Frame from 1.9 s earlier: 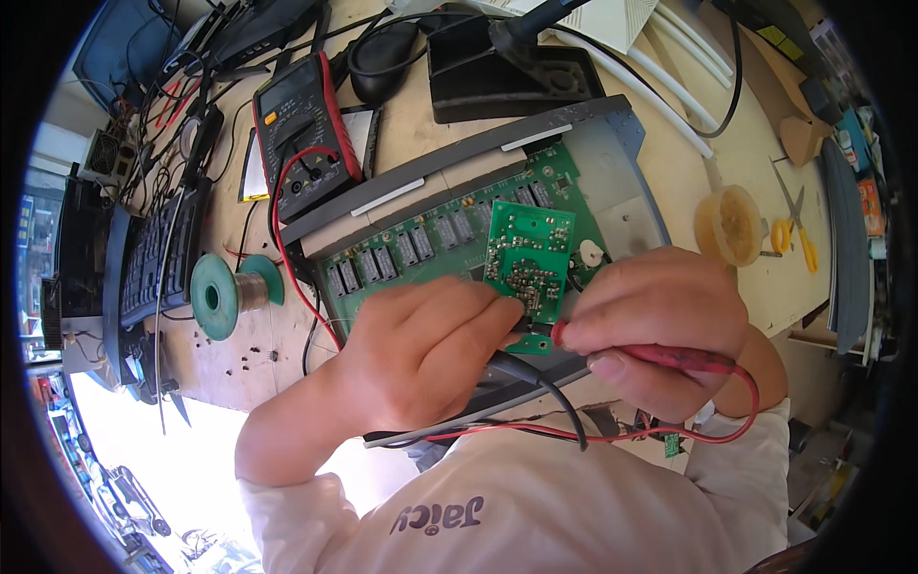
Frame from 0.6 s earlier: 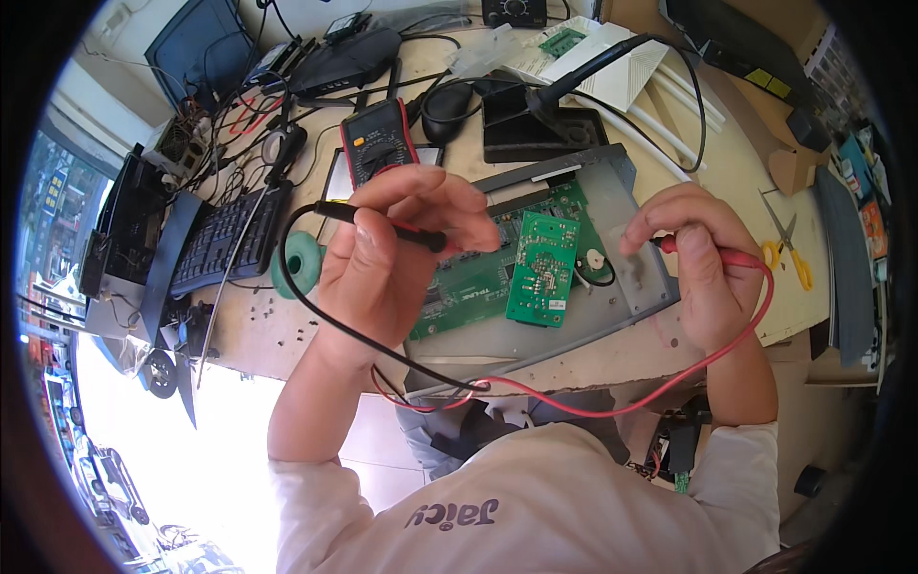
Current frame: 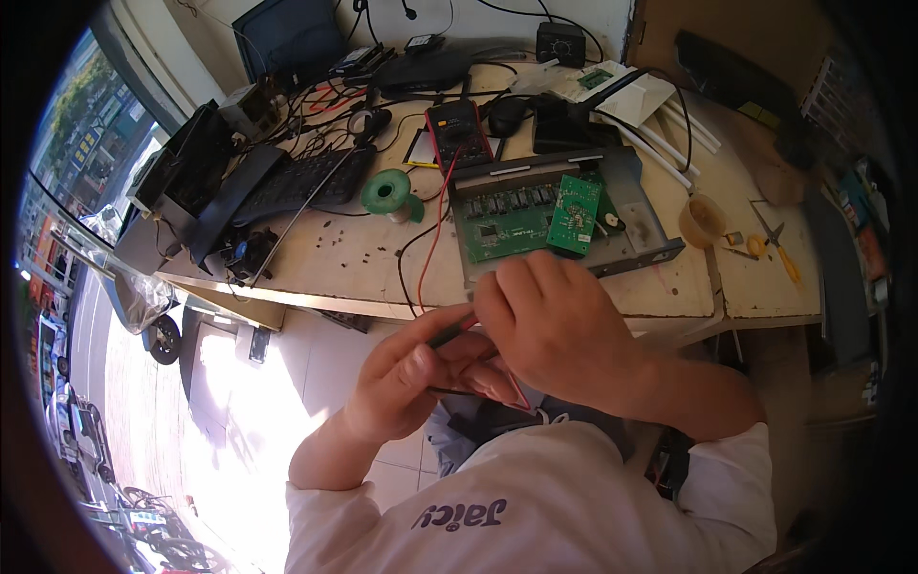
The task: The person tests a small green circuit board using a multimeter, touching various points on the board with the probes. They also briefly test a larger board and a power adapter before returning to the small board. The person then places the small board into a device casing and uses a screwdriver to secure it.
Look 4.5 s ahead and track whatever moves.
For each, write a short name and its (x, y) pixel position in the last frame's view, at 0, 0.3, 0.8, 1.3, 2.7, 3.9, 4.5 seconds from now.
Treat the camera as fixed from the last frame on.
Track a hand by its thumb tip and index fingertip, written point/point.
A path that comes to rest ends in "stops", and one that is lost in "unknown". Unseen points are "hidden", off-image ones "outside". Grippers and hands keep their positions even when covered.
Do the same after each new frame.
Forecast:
black multimeter probe: (450, 333) (234, 221) (330, 176) hidden (383, 228) stops
red multimeter probe: (499, 364) (271, 210) (358, 189) hidden (388, 230) stops
small green circuit board: (575, 215) (575, 215) (576, 215) (661, 208) (612, 216) (611, 218) (609, 205)
left hand: (452, 355)/(483, 301) (251, 253)/(260, 226) (338, 190)/(315, 165) (406, 243)/(398, 211) (581, 220)/(592, 207) (579, 226)/(591, 210) (591, 210)/(580, 176)
right hand: (513, 318)/(500, 281) (518, 277)/(518, 220) (555, 208)/(597, 193) (670, 183)/(646, 170) (628, 164)/(614, 186) (638, 153)/(615, 188) (635, 151)/(610, 171)

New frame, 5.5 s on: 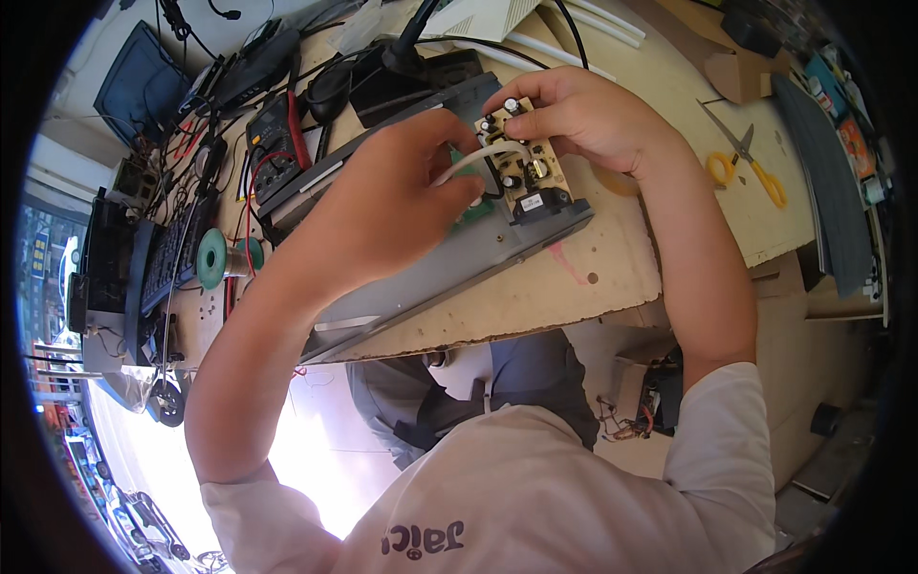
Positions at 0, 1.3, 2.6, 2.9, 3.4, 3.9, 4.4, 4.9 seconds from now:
small green circuit board: (522, 161) (511, 198) (495, 199) (498, 204) (509, 213) (519, 220) (527, 216) (530, 217)
left hand: (463, 184)/(465, 169) (458, 223)/(454, 203) (496, 275)/(494, 244) (500, 273)/(500, 247) (501, 276)/(508, 262) (510, 289)/(512, 272) (517, 308)/(523, 277) (521, 319)/(521, 295)
right hand: (504, 128)/(484, 114) (514, 169)/(498, 159) (497, 137)/(499, 135) (485, 138)/(494, 134) (505, 146)/(514, 144) (523, 182)/(518, 171) (553, 209)/(521, 169) (550, 215)/(516, 168)

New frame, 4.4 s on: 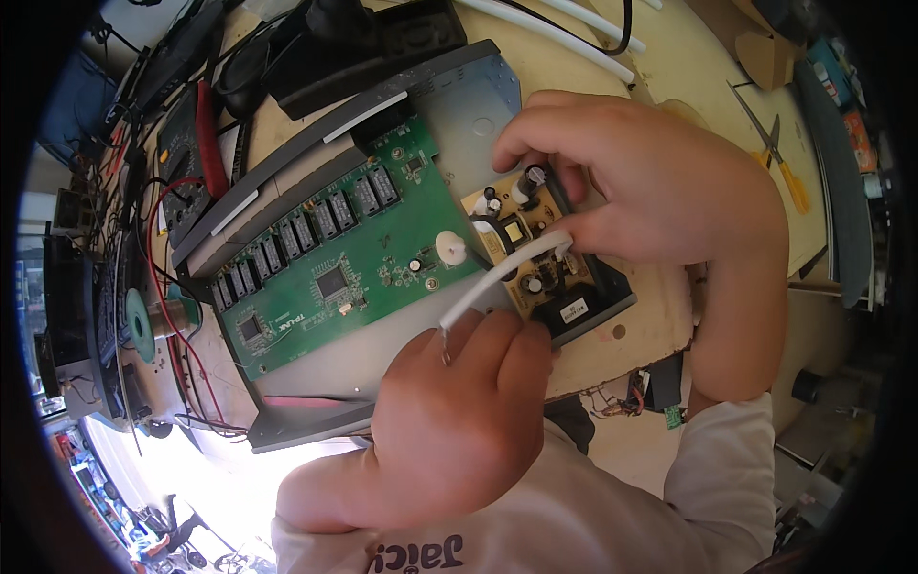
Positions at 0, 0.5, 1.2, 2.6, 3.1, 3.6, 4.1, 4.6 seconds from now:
long thin metal screwdriver: hidden hidden hidden (123, 306) (183, 528) (117, 509) (101, 421) (75, 462)
left hand: (520, 366)/(529, 336) (526, 384)/(527, 359) (534, 342)/(533, 331) (136, 384)/(126, 379) (214, 504)/(194, 504) (175, 392)/(168, 383) (171, 354)/(161, 339) (169, 337)/(165, 325)
right hand: (564, 228)/(522, 172) (560, 235)/(515, 172) (548, 124)/(512, 78) (693, 334)/(696, 274) outside/(220, 508) (100, 491)/(115, 445) (80, 422)/(104, 404) unknown

